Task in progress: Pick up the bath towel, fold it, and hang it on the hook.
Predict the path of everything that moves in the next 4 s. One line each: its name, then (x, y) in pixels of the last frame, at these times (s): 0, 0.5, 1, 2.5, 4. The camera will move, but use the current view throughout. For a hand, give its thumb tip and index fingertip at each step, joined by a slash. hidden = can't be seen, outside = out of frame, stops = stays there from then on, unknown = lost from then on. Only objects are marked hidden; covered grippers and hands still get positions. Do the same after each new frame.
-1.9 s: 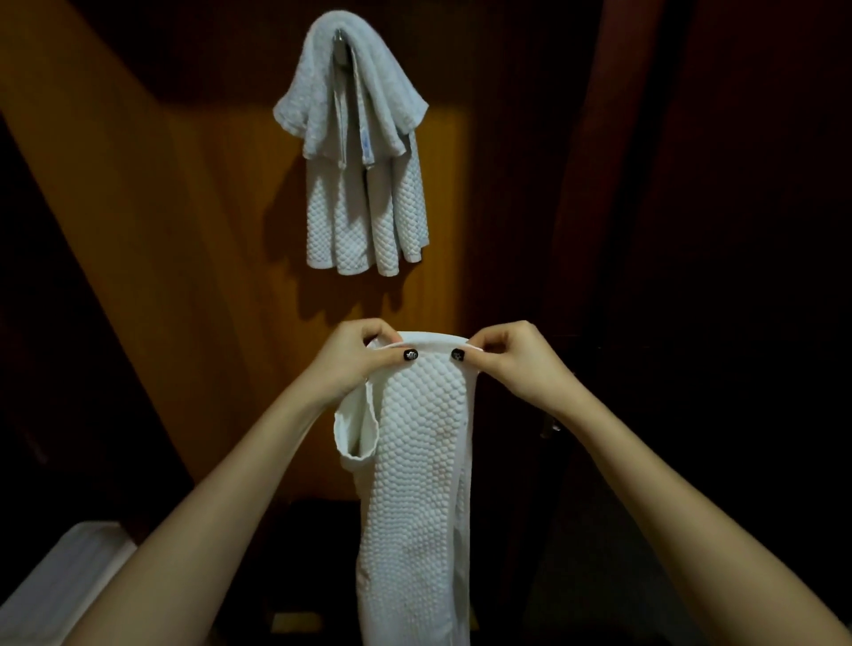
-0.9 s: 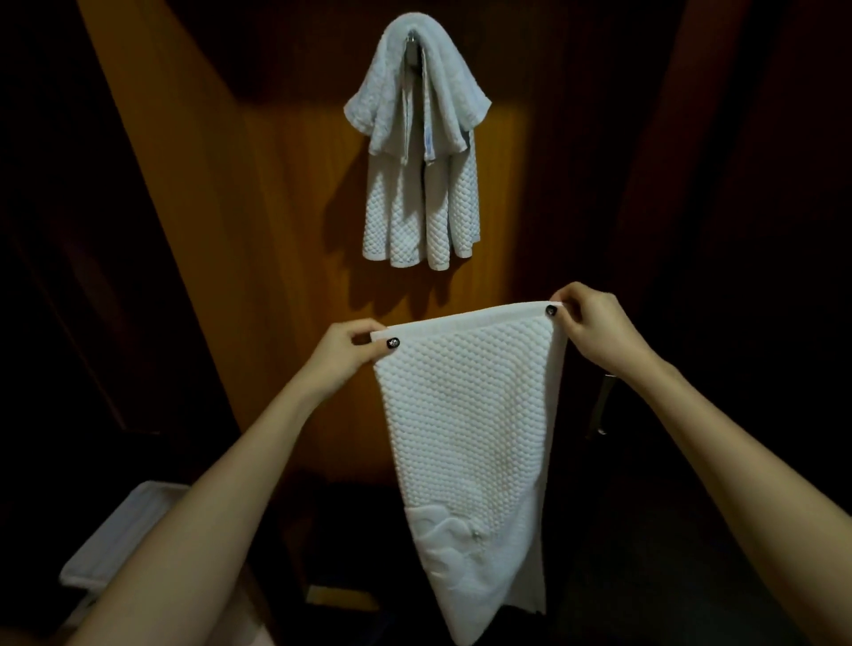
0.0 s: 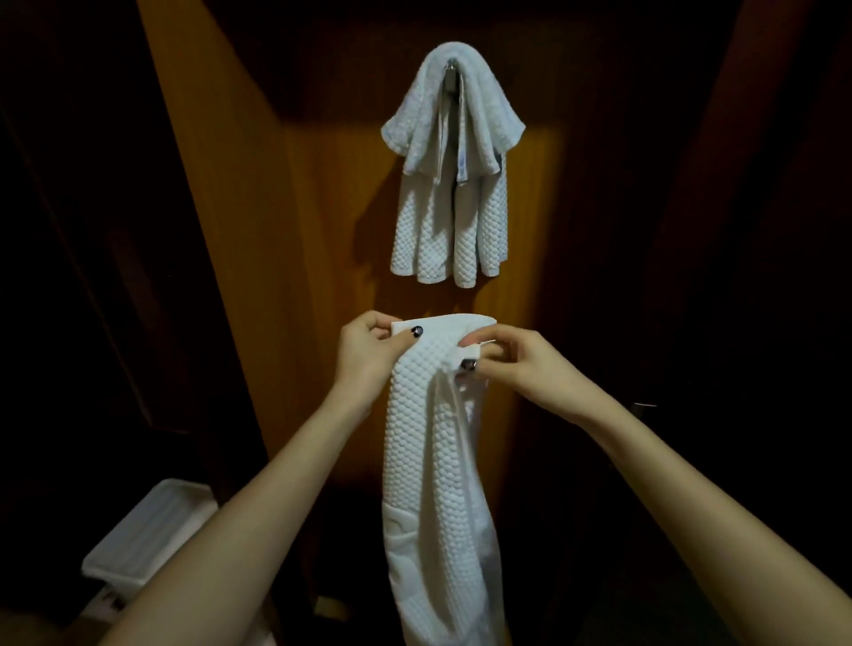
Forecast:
white textured bath towel: (437, 493) (432, 491) (406, 478) (481, 434) (503, 379)
left hand: (415, 331)/(406, 329) (435, 330)/(432, 326) (407, 328)/(422, 319) (460, 272)/(469, 240) (471, 364)/(456, 342)
right hand: (470, 368)/(459, 352) (435, 346)/(439, 342) (422, 333)/(433, 341) (529, 260)/(531, 217) (528, 244)/(536, 203)

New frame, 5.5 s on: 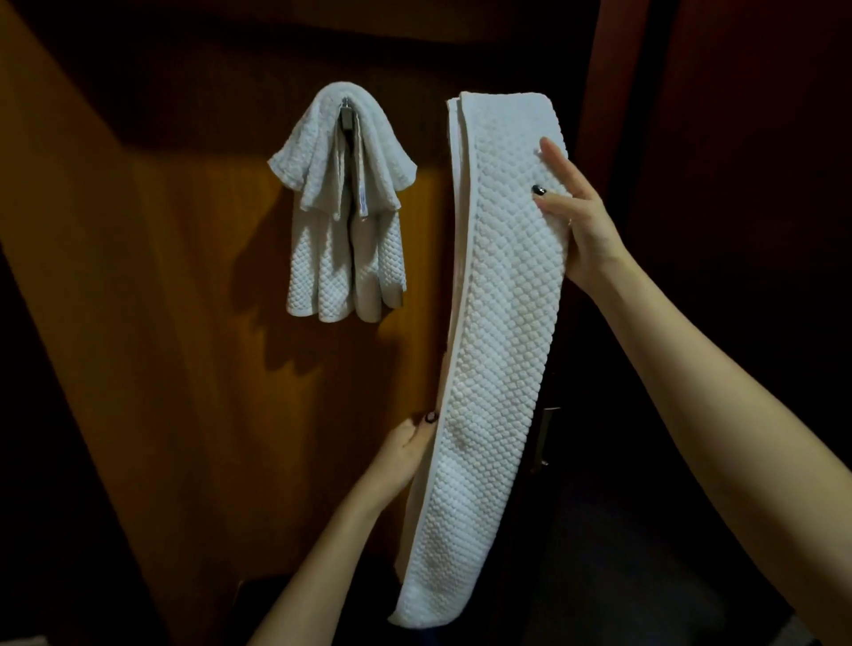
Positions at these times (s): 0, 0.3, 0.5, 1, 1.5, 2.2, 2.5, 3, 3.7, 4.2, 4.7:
white textured bath towel: (495, 366) (504, 366) (499, 374) (473, 381) (459, 381) (437, 400) (444, 392) (364, 346) (265, 178) (265, 39) (321, 61)
left hand: (433, 413)/(456, 420) (427, 400)/(447, 404) (424, 402)/(439, 411) (429, 444)/(419, 445) (404, 450)/(385, 450) (387, 463)/(381, 442) (382, 472)/(383, 454) (275, 389)/(272, 385) (123, 217)/(152, 196) (170, 29)/(178, 18) (254, 60)/(256, 52)
right hand: (530, 200)/(533, 147) (556, 192)/(559, 137) (561, 198)/(565, 143) (519, 214)/(519, 163) (524, 235)/(536, 183) (514, 225)/(535, 168) (525, 225)/(542, 170) (528, 184)/(506, 164) (473, 103)/(497, 65) (450, 36)/(487, 28) (457, 86)/(469, 84)

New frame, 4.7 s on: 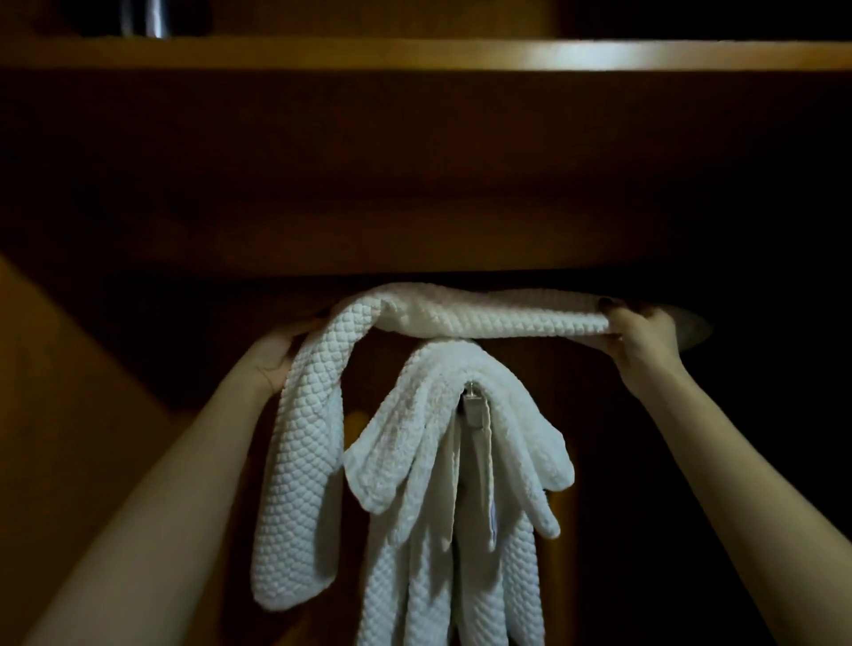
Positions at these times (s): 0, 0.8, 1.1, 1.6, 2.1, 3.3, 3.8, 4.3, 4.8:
white textured bath towel: (419, 308) (453, 319) (442, 311) (438, 304) (436, 301) (533, 546) stops
left hand: (339, 320)/(342, 314) (374, 387)/(383, 374) (357, 516)/(358, 480) (376, 529)/(378, 498) (331, 557)/(337, 516) outside unknown
right hand: (599, 315)/(607, 307) (597, 427)/(588, 413) (595, 515)/(577, 495) (586, 537)/(563, 496) (559, 607)/(537, 552) outside unknown

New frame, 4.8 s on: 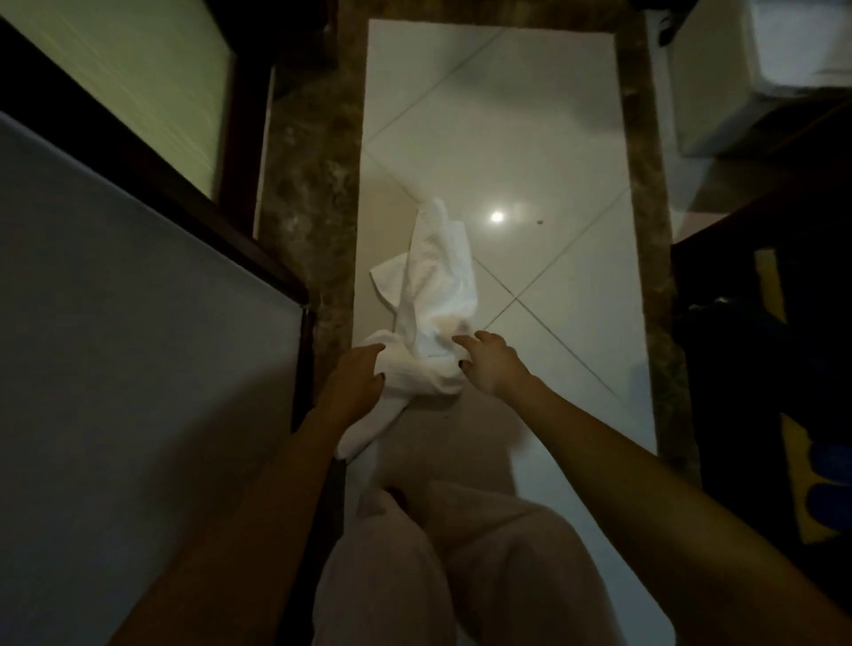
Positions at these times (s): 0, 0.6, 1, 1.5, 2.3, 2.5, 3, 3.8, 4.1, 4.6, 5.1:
white bath towel with embossed logo: (423, 326) (423, 326) (430, 343) (432, 356) (431, 333) (440, 341) (524, 328) hidden hidden hidden hidden
left hand: (380, 371)/(379, 345) (418, 287)/(398, 270) (428, 315)/(431, 294) (416, 273)/(411, 282) (433, 242)/(430, 242) (451, 238)/(442, 250) (515, 218)/(519, 233) unknown
right hand: (460, 360)/(455, 333) (443, 302)/(452, 283) (469, 300)/(487, 284) (471, 324)/(465, 315) (472, 256)/(476, 256) (491, 261)/(497, 263) (608, 306)/(617, 312) unknown

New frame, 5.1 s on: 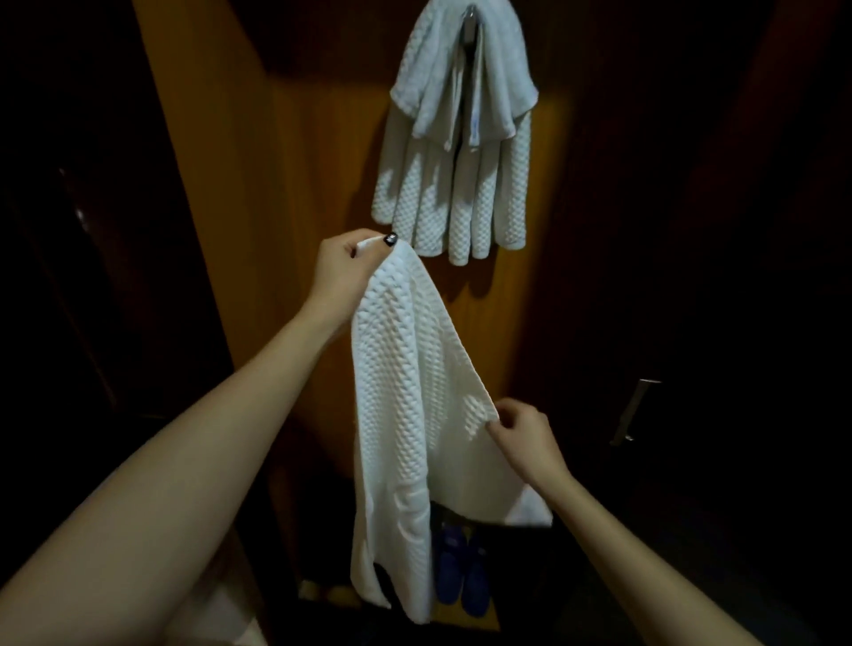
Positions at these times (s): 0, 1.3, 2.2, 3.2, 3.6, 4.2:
white bath towel with embossed logo: (419, 446) (398, 473) (403, 470) (375, 423) (408, 447) (433, 490)
left hand: (394, 239)/(399, 249) (413, 271)/(410, 275) (407, 311)/(408, 300) (351, 214)/(340, 216) (331, 258)/(343, 240) (411, 314)/(426, 302)
right hand: (489, 420)/(482, 415) (419, 340)/(430, 327) (441, 289)/(445, 303) (491, 343)/(502, 345) (502, 270)/(532, 286) (505, 327)/(489, 314)

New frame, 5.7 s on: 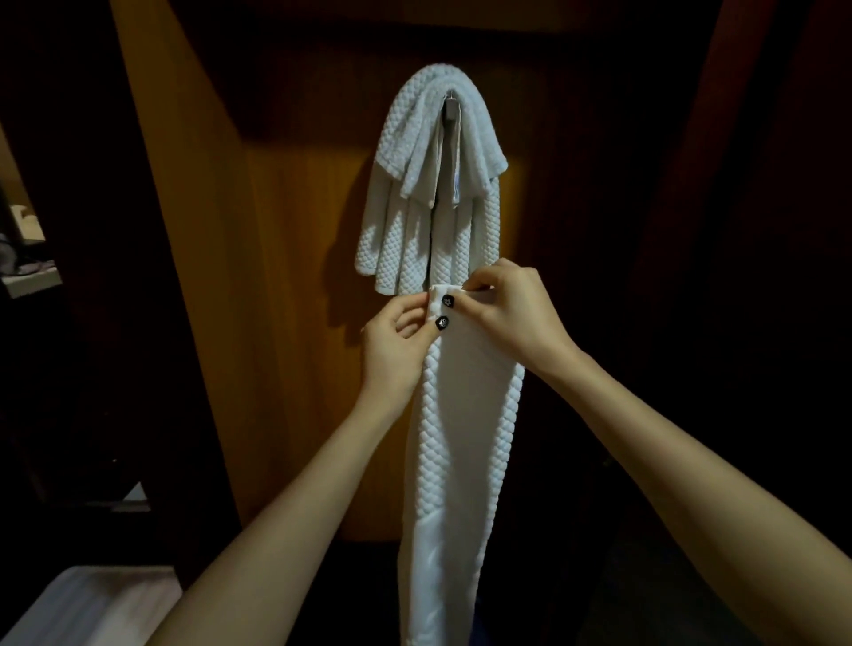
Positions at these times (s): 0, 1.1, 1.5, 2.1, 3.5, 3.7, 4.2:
white bath towel with embossed logo: (455, 480) (475, 438) (449, 417) (457, 427) (523, 452) (531, 456) (541, 446)
left hand: (443, 318)/(434, 293) (465, 258)/(467, 236) (442, 223)/(429, 172) (418, 338)/(406, 326) (469, 399)/(483, 402) (481, 408)/(493, 409) (506, 415)/(502, 412)
right hand: (448, 289)/(461, 297) (511, 329)/(532, 270) (470, 351)/(464, 326) (475, 300)/(473, 264) (577, 300)/(581, 251) (566, 304)/(570, 253) (593, 292)/(581, 254)

